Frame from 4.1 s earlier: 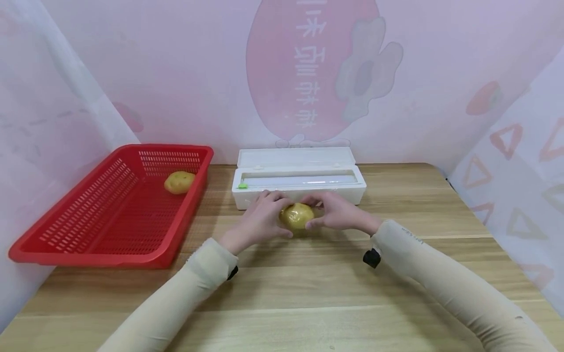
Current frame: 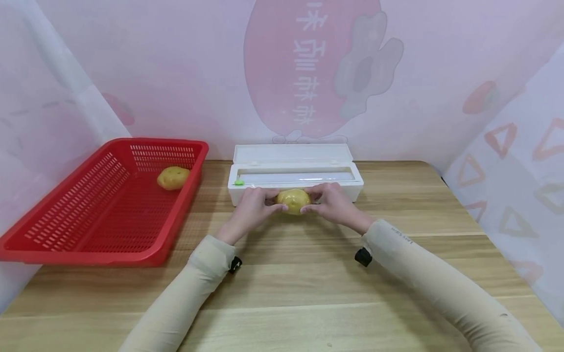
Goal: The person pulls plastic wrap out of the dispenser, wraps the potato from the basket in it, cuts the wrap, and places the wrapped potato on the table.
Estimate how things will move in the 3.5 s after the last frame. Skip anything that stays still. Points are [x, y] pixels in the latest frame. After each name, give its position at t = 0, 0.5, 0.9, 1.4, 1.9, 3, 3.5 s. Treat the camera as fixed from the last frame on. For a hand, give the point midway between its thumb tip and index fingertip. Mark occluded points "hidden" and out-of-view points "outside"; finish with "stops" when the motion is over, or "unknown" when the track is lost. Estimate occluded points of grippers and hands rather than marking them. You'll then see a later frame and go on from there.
left hand: [278, 202] [277, 201] [274, 206] [274, 211] [272, 209] [246, 185] [242, 183]
right hand: [290, 202] [293, 203] [292, 209] [296, 212] [295, 212] [279, 188] [263, 181]

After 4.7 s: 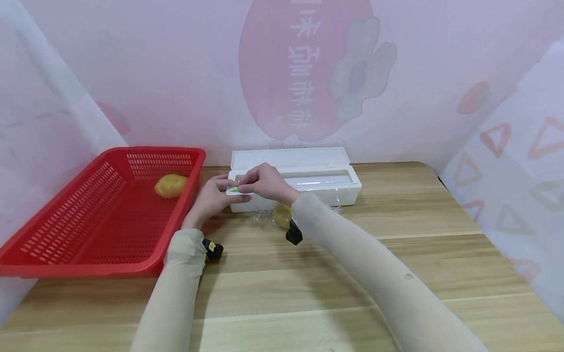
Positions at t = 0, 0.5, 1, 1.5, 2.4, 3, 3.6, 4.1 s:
green slide cutter: [235, 189] hidden hidden hidden hidden hidden hidden [328, 183]
right hand: [229, 188] [225, 190] [229, 189] [232, 189] [238, 189] [239, 190] [273, 187] [320, 184]

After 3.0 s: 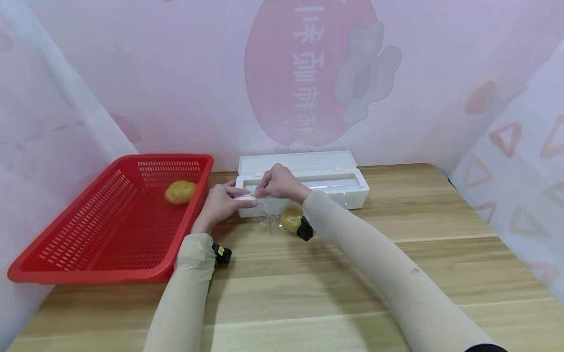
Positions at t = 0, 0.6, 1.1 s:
right hand: [247, 194] [280, 192] [327, 187]

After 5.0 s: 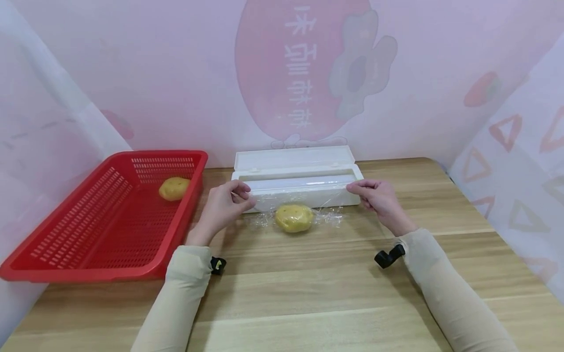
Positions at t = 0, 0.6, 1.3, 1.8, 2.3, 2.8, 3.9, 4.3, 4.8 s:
clear plastic wrap sheet: [296, 209] [296, 209] [296, 210] [297, 213] [297, 214] [299, 219] stops
left hand: [243, 197] [243, 195] [243, 201] [243, 210] [245, 221] [243, 228] stops
right hand: [336, 188] [336, 188] [334, 188] [333, 193] [335, 199] [338, 211] [339, 215] stops

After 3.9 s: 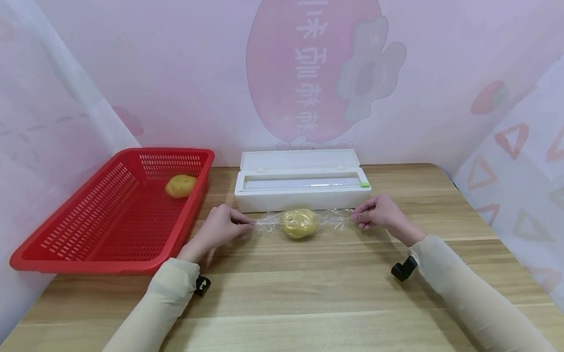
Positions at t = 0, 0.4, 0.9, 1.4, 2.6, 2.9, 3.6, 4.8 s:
clear plastic wrap sheet: [302, 221] [302, 222] [301, 222] [302, 223] [310, 221] [308, 223] [307, 228] [306, 251]
left hand: [245, 225] [248, 226] [248, 226] [247, 227] [277, 214] [282, 216] [282, 218] [288, 229]
right hand: [343, 218] [341, 221] [341, 222] [340, 223] [326, 197] [304, 207] [295, 216] [290, 228]

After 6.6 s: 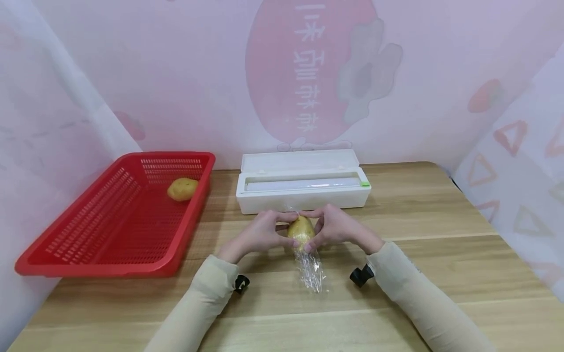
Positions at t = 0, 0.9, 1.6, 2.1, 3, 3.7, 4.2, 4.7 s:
clear plastic wrap sheet: [307, 251] [307, 251] [305, 252] [305, 253] [301, 237] [302, 232] stops
left hand: [288, 230] [289, 229] [280, 246] [280, 244] [285, 252] [287, 234] stops
right hand: [291, 231] [291, 229] [309, 252] [306, 267] [299, 237] [298, 230] [295, 228] [291, 226]

